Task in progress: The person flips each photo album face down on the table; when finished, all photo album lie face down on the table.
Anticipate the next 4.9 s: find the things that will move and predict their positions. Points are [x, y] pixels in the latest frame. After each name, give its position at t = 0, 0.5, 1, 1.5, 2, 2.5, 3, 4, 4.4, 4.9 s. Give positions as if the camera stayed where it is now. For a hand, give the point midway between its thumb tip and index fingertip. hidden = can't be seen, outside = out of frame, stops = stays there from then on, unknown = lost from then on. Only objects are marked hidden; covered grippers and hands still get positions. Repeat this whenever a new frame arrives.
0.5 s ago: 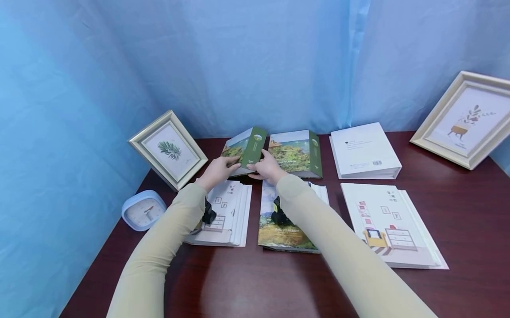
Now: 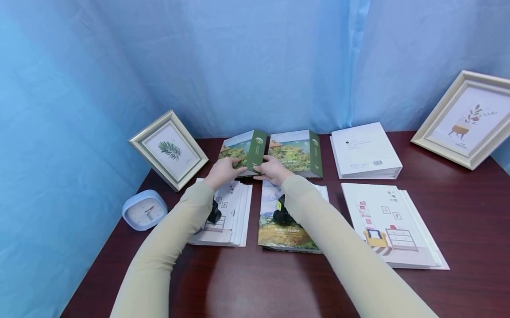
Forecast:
left hand: [249, 163] [247, 163] [248, 165] [240, 163] [230, 164] [215, 175] [210, 190] [211, 195] [211, 196] [210, 191]
right hand: [263, 161] [260, 160] [261, 159] [260, 162] [250, 178] [238, 197] [231, 208] [228, 217] [228, 216] [226, 212]

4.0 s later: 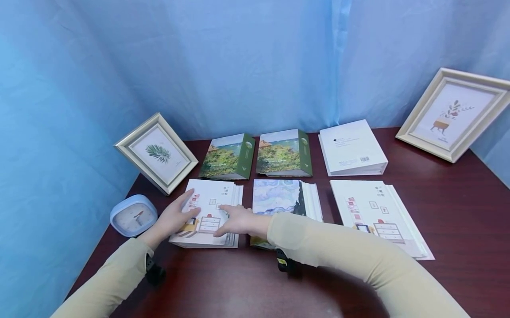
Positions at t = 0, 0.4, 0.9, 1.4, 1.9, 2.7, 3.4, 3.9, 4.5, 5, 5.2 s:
white photo album with pink spine and room drawing: [209, 212] [209, 211] [208, 209] [203, 205] [209, 200] [218, 198] [221, 198] [224, 197] [214, 193] [207, 197] [207, 199]
left hand: [202, 197] [202, 198] [200, 193] [194, 183] [203, 176] [212, 179] [217, 195] [223, 204] [212, 201] [205, 207] [206, 210]
right hand: [220, 219] [220, 218] [217, 214] [215, 205] [219, 194] [230, 177] [233, 181] [239, 183] [236, 183] [230, 191] [229, 194]

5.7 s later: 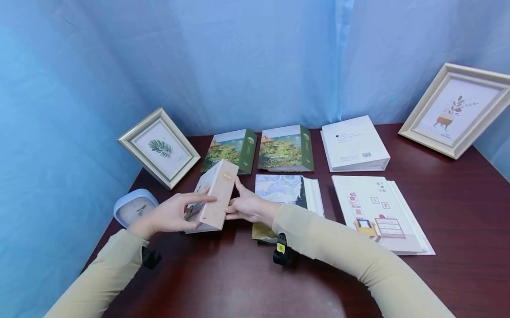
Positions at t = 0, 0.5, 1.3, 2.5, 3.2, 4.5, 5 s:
left hand: [215, 209] [221, 214] [224, 217] [246, 200] [261, 198] [271, 197] [270, 198]
right hand: [237, 192] [240, 195] [242, 197] [277, 188] [301, 205] [303, 210] [299, 207]

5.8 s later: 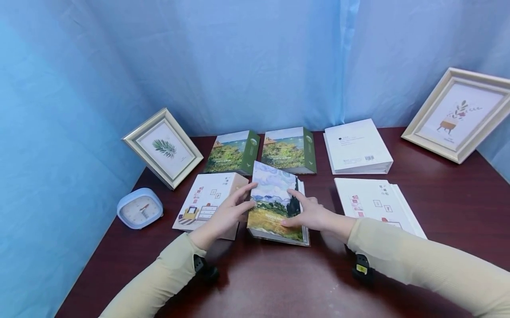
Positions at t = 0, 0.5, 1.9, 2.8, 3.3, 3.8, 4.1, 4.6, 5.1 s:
green photo album with wheat field painting cover: [277, 203] [265, 197] [267, 189] [273, 189] [282, 190] [288, 193] [286, 197] [282, 200] [279, 204]
left hand: [260, 191] [252, 181] [263, 179] [272, 181] [277, 188] [286, 193] [294, 200] [298, 206] [299, 216]
right hand: [288, 205] [277, 198] [283, 176] [290, 175] [296, 178] [304, 181] [306, 187] [308, 194] [311, 201]

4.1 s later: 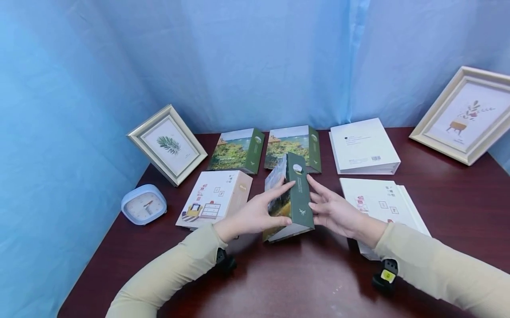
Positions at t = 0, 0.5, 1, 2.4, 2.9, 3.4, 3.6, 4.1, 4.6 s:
green photo album with wheat field painting cover: [290, 196] [286, 199] [283, 203] stops
left hand: [298, 199] [302, 206] [303, 216] [303, 218] [308, 206] [322, 199] [327, 197] [346, 195] [358, 198]
right hand: [311, 187] [313, 194] [315, 201] [328, 193] [352, 191] [381, 194] [392, 194] [406, 199] [401, 203]

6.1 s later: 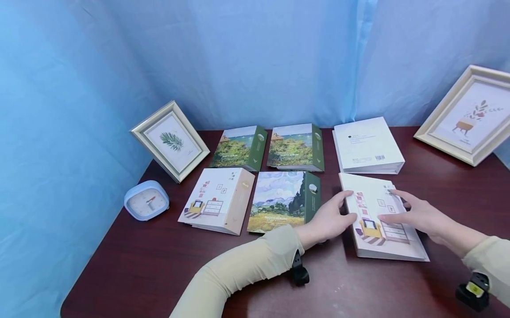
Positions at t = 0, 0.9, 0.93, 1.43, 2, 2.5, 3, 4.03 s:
white photo album with pink spine and room drawing: [380, 216] [363, 213] [362, 213] [351, 208] [340, 201] [344, 197] [367, 195] [393, 210]
left hand: [358, 202] [346, 196] [345, 196] [339, 189] [340, 182] [349, 183] [361, 184] [395, 228]
right hand: [390, 203] [373, 200] [372, 200] [361, 197] [353, 192] [361, 185] [380, 171] [423, 195]

